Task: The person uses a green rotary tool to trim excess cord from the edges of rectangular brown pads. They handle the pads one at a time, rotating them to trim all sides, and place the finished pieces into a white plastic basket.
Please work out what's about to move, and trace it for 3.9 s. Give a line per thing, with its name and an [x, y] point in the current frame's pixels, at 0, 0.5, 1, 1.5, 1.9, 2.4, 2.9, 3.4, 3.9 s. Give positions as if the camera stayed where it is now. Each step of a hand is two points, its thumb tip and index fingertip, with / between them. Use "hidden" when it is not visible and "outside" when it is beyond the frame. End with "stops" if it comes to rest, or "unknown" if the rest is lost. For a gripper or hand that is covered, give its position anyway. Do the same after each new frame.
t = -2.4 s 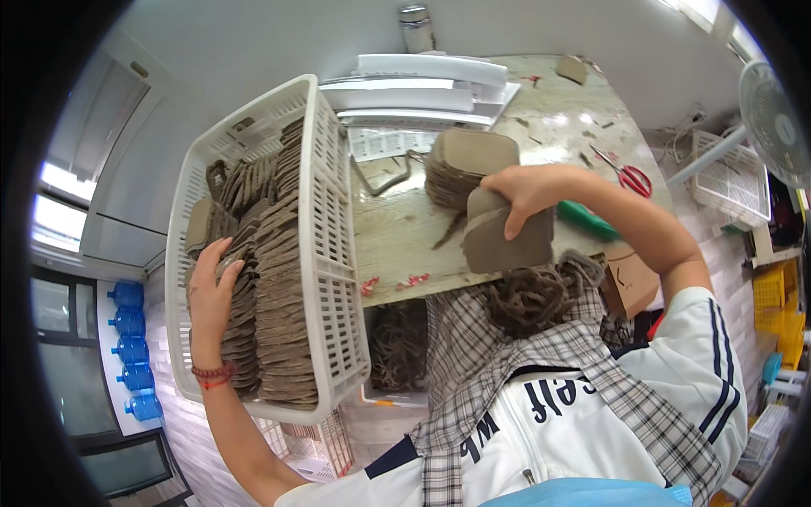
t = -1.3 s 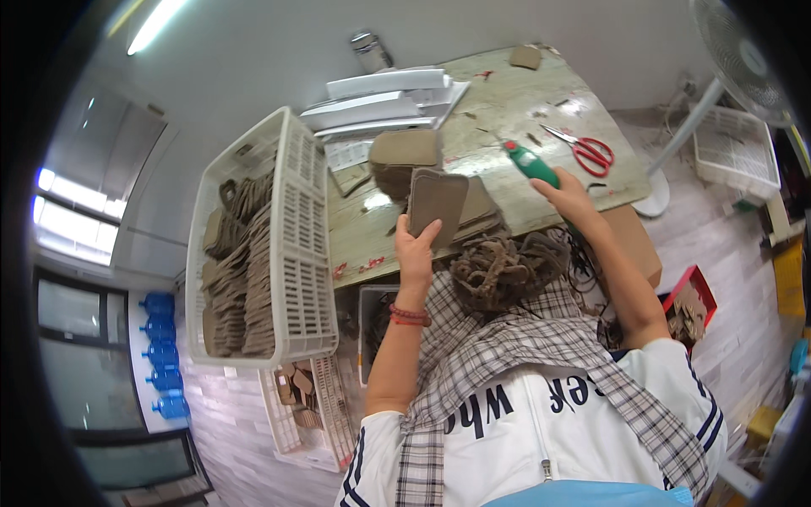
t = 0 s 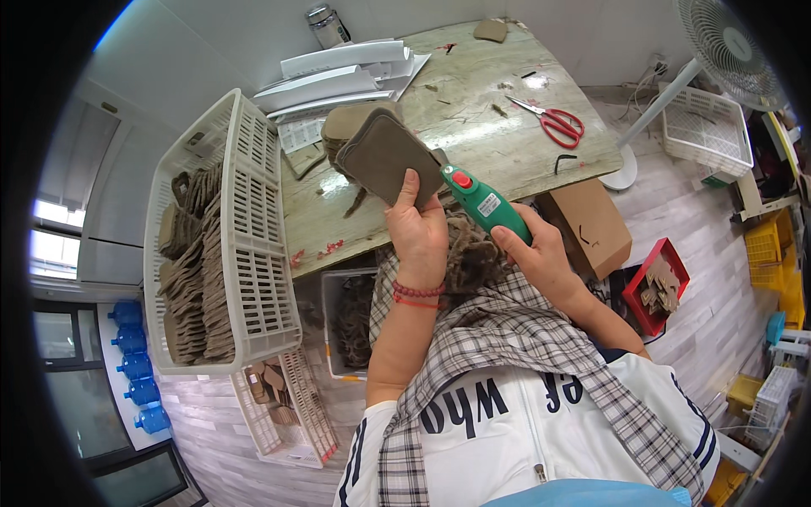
green electric trimming tool: [487, 207] [492, 195] [511, 204] [503, 229] [495, 230] [496, 242] [486, 249] [482, 257] [458, 244]
rectangular brown pad: [388, 160] [418, 174] [422, 194] [420, 221] [433, 239] [410, 254] [390, 259] [406, 269] [426, 277]
left hand: [406, 172]/[397, 160] [437, 189]/[420, 174] [430, 216]/[417, 195] [417, 245]/[409, 211] [431, 259]/[425, 223] [403, 260]/[399, 239] [385, 254]/[383, 241] [405, 263]/[405, 249] [422, 269]/[424, 253]
right hand: [495, 234]/[498, 213] [501, 222]/[505, 206] [524, 226]/[520, 210] [516, 254]/[519, 227] [507, 254]/[509, 234] [512, 260]/[507, 247] [503, 266]/[499, 252] [501, 276]/[497, 248] [480, 260]/[476, 238]

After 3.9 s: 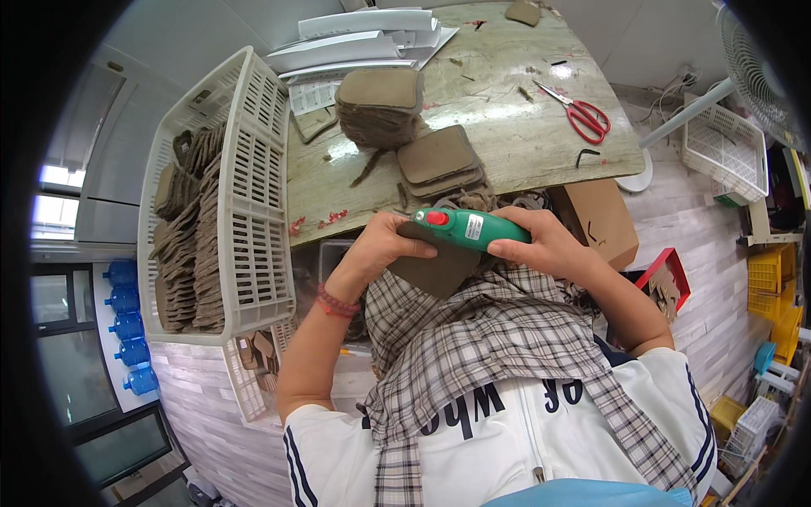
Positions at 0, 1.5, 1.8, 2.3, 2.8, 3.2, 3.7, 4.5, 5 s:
green electric trimming tool: [471, 229] [517, 208] [530, 218] [546, 225] [546, 221] [528, 196] [526, 190] [548, 186] [537, 212]
rectangular brown pad: [435, 261] [326, 206] [339, 200] stops
rectangular brown pad: hidden hidden hidden [448, 153] [441, 162] [410, 119] [432, 119] [457, 161] [451, 190]
left hand: [429, 251]/[432, 234] [319, 199]/[315, 193] [320, 198]/[301, 187] [429, 167]/[422, 141] [424, 175]/[407, 153] [426, 136]/[406, 121] [450, 139]/[430, 123] [464, 185]/[451, 157] [443, 211]/[440, 173]
right hand: [493, 249]/[490, 224] [530, 228]/[531, 211] [542, 240]/[544, 224] [553, 248]/[556, 234] [551, 244]/[555, 228] [532, 225]/[540, 205] [530, 219]/[537, 200] [555, 215]/[558, 192] [547, 240]/[553, 212]

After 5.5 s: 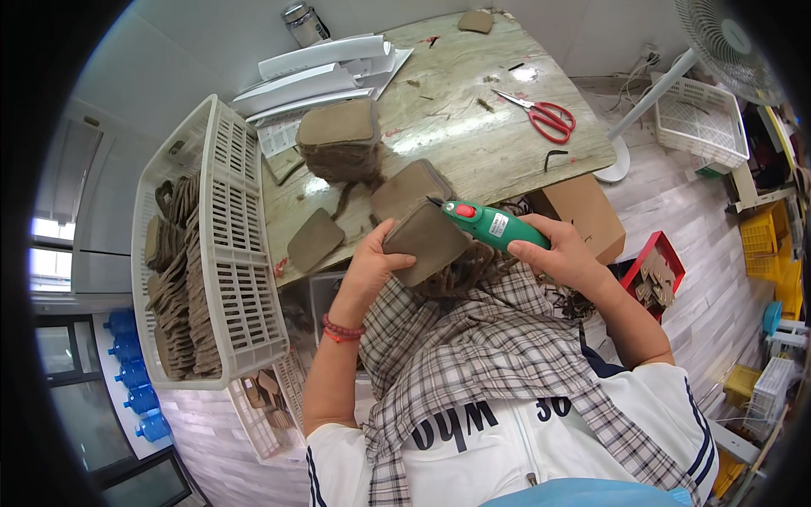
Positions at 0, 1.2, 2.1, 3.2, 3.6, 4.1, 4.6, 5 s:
green electric trimming tool: [495, 226] [471, 256] [512, 232] [498, 231] [498, 223] [507, 215] [522, 243] [497, 239]
rectangular brown pad: [426, 241] [413, 275] [312, 236] stops
rectangular brown pad: [408, 190] [408, 190] [408, 190] [387, 176] [403, 184] [426, 210] [423, 239] [434, 255]
left hand: [415, 258]/[414, 224] [406, 266]/[410, 250] [383, 218]/[368, 187] [410, 190]/[380, 170] [432, 202]/[403, 180] [451, 235]/[431, 204] [416, 264]/[415, 212] [429, 279]/[434, 229]
right hand: [511, 249]/[510, 234] [493, 278]/[489, 247] [523, 254]/[523, 241] [508, 260]/[511, 239] [508, 253]/[511, 231] [519, 244]/[519, 223] [536, 270]/[537, 236] [512, 268]/[515, 239]

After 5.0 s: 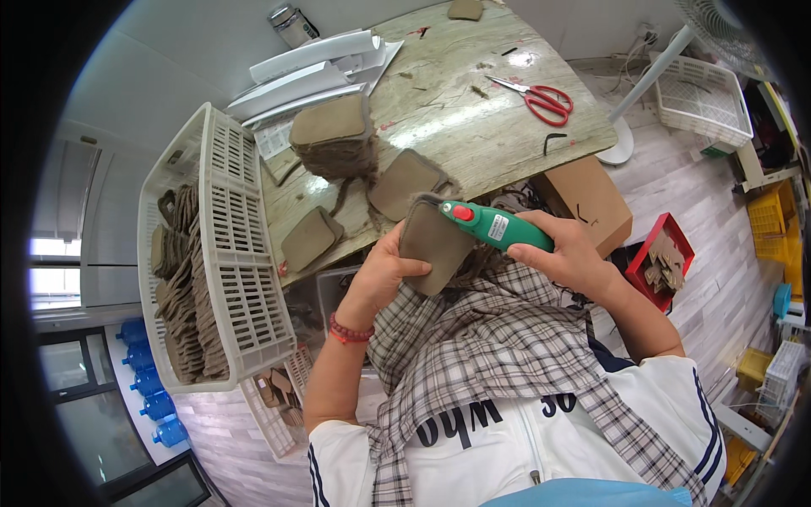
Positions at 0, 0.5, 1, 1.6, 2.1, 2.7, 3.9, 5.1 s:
green electric trimming tool: [497, 227] [498, 237] [492, 247] [476, 254] [465, 237] [513, 228] [503, 199] [517, 218]
rectangular brown pad: [435, 246] [394, 250] [388, 262] [417, 278] [349, 259] [308, 235] stops
rectangular brown pad: [405, 183] [405, 183] [405, 183] [405, 183] [405, 183] [413, 178] [406, 144] [428, 205]
left hand: [430, 271]/[433, 220] [383, 252]/[378, 234] [379, 253]/[379, 241] [411, 269]/[413, 257] [339, 254]/[338, 239] [399, 201]/[377, 184] [430, 170]/[408, 155] [417, 232]/[413, 198]
right hand: [513, 256]/[515, 226] [517, 255]/[510, 242] [515, 264]/[506, 242] [498, 274]/[492, 248] [482, 257]/[478, 238] [526, 248]/[526, 235] [511, 227]/[515, 208] [530, 243]/[534, 215]

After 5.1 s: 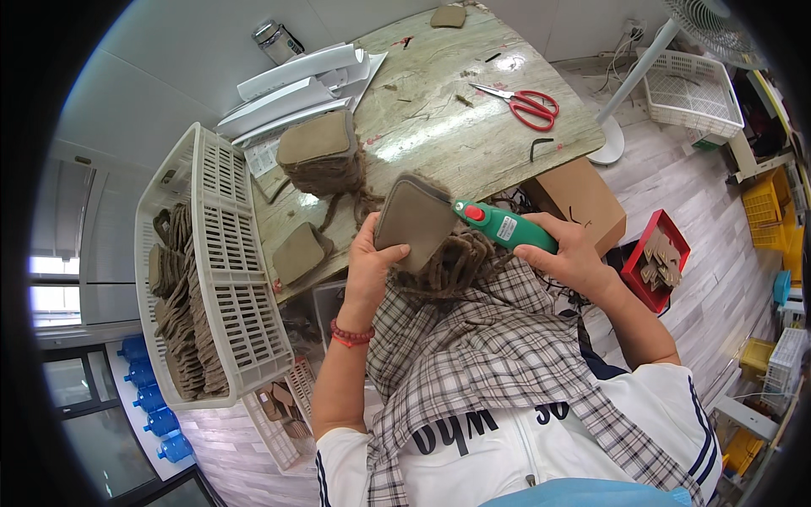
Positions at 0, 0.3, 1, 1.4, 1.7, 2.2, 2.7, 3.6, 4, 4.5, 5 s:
green electric trimming tool: [504, 228] [491, 225] [490, 246] [476, 253] [453, 254] [480, 226] [493, 226] [481, 214] [459, 201] [459, 205] [461, 185]
rectangular brown pad: [414, 221] [427, 236] [392, 257] [411, 273] [414, 286] [289, 257] stops
rectangular brown pad: [314, 138] [314, 138] [314, 138] [314, 138] [314, 138] [314, 138] [320, 140] [307, 150] [305, 170] [345, 167] [386, 176]
left hand: [406, 247]/[400, 213] [419, 257]/[415, 223] [377, 242]/[379, 234] [402, 255]/[402, 246] [404, 266]/[406, 255] [273, 249]/[262, 240] [308, 153]/[301, 123] [290, 160]/[267, 159] [315, 181]/[297, 170] [370, 179]/[337, 168] [412, 194]/[379, 175]
right hand: [518, 253]/[522, 224] [506, 251]/[510, 228] [509, 266]/[505, 248] [495, 273]/[492, 248] [471, 272]/[471, 247] [492, 245]/[492, 233] [506, 246]/[507, 234] [494, 237]/[496, 224] [472, 229]/[478, 210] [470, 233]/[477, 212] [472, 215]/[480, 195]

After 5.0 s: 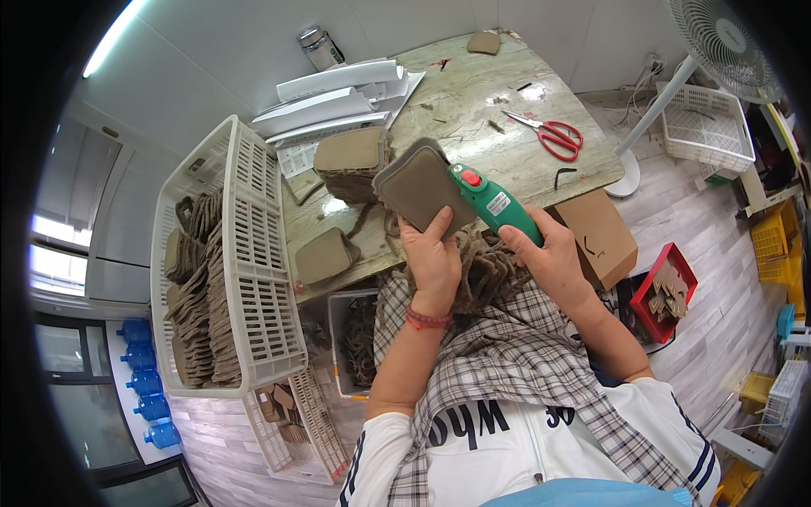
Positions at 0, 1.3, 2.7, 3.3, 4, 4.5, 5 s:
green electric trimming tool: [494, 205] [495, 236] [461, 249] [500, 238] [499, 231] [489, 226] [496, 213]
rectangular brown pad: [423, 190] [440, 255] [402, 280] [325, 254] stops
rectangular brown pad: [348, 150] [348, 150] [348, 150] [348, 150] [322, 148] [380, 174] [419, 188]
left hand: [447, 209]/[417, 188] [433, 272]/[434, 229] [387, 267]/[386, 251] [329, 168]/[323, 138] [327, 173]/[312, 163] [396, 189]/[377, 177] [436, 206]/[419, 191]
right hand: [503, 234]/[510, 216] [510, 262]/[514, 238] [483, 267]/[481, 244] [515, 257]/[515, 244] [511, 255]/[514, 237] [499, 255]/[506, 232] [505, 241]/[511, 222]

